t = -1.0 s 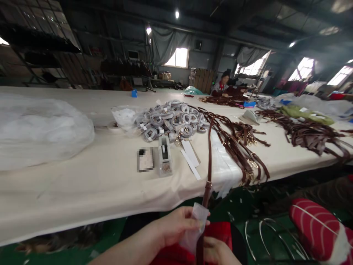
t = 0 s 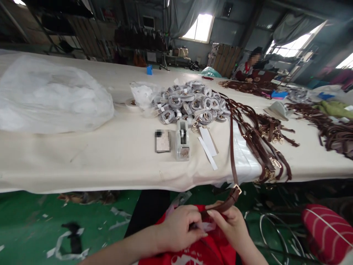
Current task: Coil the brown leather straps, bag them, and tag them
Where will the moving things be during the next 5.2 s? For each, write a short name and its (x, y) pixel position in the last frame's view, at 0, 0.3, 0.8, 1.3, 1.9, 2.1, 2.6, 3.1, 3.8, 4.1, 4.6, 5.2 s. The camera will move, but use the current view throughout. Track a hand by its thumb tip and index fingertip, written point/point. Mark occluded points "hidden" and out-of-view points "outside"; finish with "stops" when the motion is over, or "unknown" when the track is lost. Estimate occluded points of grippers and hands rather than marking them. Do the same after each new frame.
brown leather strap: (234, 194) (232, 198) (238, 199) (238, 206) (244, 202) (245, 199) (245, 199) (269, 206) (271, 208) (269, 205) (274, 210) (276, 217)
clear plastic sleeve bag: (205, 227) (204, 229) (212, 233) (210, 231) (211, 232) (213, 234) (211, 235) (198, 210) (196, 215) (200, 223) (204, 217) (197, 211)
left hand: (206, 238)/(196, 234) (205, 238)/(201, 236) (210, 244)/(201, 239) (211, 242)/(204, 238) (214, 239)/(209, 240) (214, 243)/(208, 243) (211, 243)/(204, 239) (200, 222)/(190, 217) (200, 231)/(193, 222) (204, 247)/(202, 233) (207, 228)/(195, 220) (199, 222)/(192, 215)
right hand: (209, 211)/(205, 214) (204, 217)/(198, 219) (216, 207)/(214, 219) (213, 213)/(209, 216) (211, 219)/(208, 224) (212, 218)/(208, 222) (217, 210)/(213, 214) (232, 203)/(227, 203) (255, 202)/(248, 204) (254, 199)/(248, 203) (250, 206)/(244, 209) (266, 211)/(259, 210)

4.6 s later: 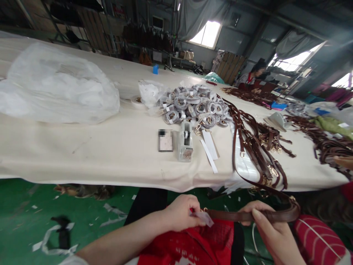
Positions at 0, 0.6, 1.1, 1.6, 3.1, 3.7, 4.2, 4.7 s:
brown leather strap: (274, 216) (277, 222) (276, 217) (248, 201) (229, 197) (254, 189) (234, 204) (227, 201)
clear plastic sleeve bag: (204, 218) (196, 212) (201, 221) (202, 221) (202, 221) (202, 220) (201, 219) (200, 213)
left hand: (207, 230)/(196, 221) (198, 223)/(191, 216) (204, 229)/(203, 224) (207, 209)/(197, 223) (205, 210)/(198, 225) (208, 214)/(195, 224) (205, 210)/(196, 223) (203, 202)/(200, 217)
right hand: (251, 210)/(245, 213) (267, 216)/(260, 214) (257, 213)/(250, 217) (213, 217)/(210, 212) (230, 202)/(221, 192) unknown

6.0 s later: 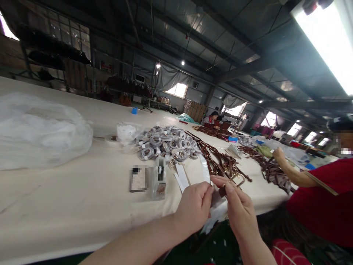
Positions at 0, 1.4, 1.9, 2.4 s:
brown leather strap: (223, 191) (186, 231) (190, 241) (183, 229)
clear plastic sleeve bag: (216, 202) (188, 235) (190, 241) (186, 232)
left hand: (212, 187)/(211, 203) (187, 215)/(190, 227) (188, 243)/(172, 260) (182, 212)/(184, 213)
right hand: (226, 184)/(214, 181) (191, 230)/(190, 252) unknown

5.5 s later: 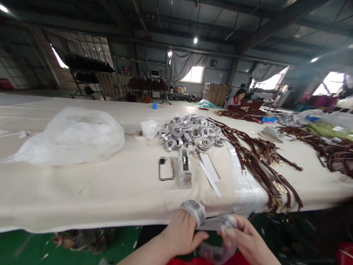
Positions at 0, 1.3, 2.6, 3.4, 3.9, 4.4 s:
brown leather strap: (199, 216) (194, 213) (195, 236) outside (204, 242) (205, 257)
clear plastic sleeve bag: (207, 222) (196, 221) (197, 235) outside (205, 241) (206, 257)
left hand: (205, 236)/(201, 210) (193, 192)/(198, 189) (199, 235)/(198, 255) (205, 242)/(209, 237) (201, 219)/(201, 223) (205, 243)/(208, 254)
right hand: (225, 232)/(221, 237) outside (207, 233)/(208, 244) (208, 263)/(207, 263) (205, 246)/(200, 235) unknown

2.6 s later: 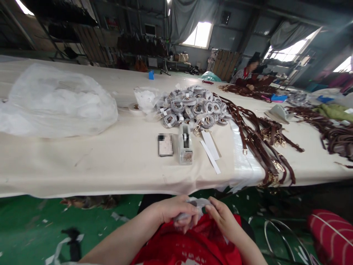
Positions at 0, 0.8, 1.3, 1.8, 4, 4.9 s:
brown leather strap: (193, 208) (202, 236) (202, 212) (201, 222) (197, 242) (200, 251)
clear plastic sleeve bag: (196, 207) (202, 236) (203, 211) (202, 223) (202, 240) (205, 251)
white paper tag strip: (210, 157) (210, 157) (210, 157) (210, 157) hidden (212, 222)
left hand: (198, 209)/(195, 224) (203, 214)/(206, 208) (200, 193)/(199, 196) (202, 213)/(204, 220) (205, 217)/(204, 227) (210, 230)/(199, 241)
right hand: (205, 205)/(205, 213) (204, 228)/(202, 228) (202, 217)/(198, 206) unknown

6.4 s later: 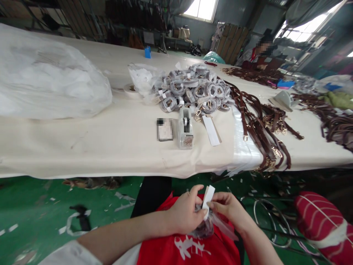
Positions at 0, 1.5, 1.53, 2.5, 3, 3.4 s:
brown leather strap: (202, 225) (193, 221) (193, 221) hidden hidden (181, 215)
clear plastic sleeve bag: (206, 225) (193, 223) (192, 223) hidden hidden (184, 212)
white paper tag strip: (207, 201) (199, 208) (198, 208) hidden hidden (182, 206)
left hand: (205, 211)/(204, 188) (196, 207)/(208, 207) (196, 207)/(208, 207) (194, 204)/(197, 200) unknown
right hand: (207, 206)/(204, 204) (205, 212)/(196, 205) (205, 213)/(195, 206) (199, 157)/(195, 154) (185, 137)/(186, 140) (189, 154)/(191, 159)

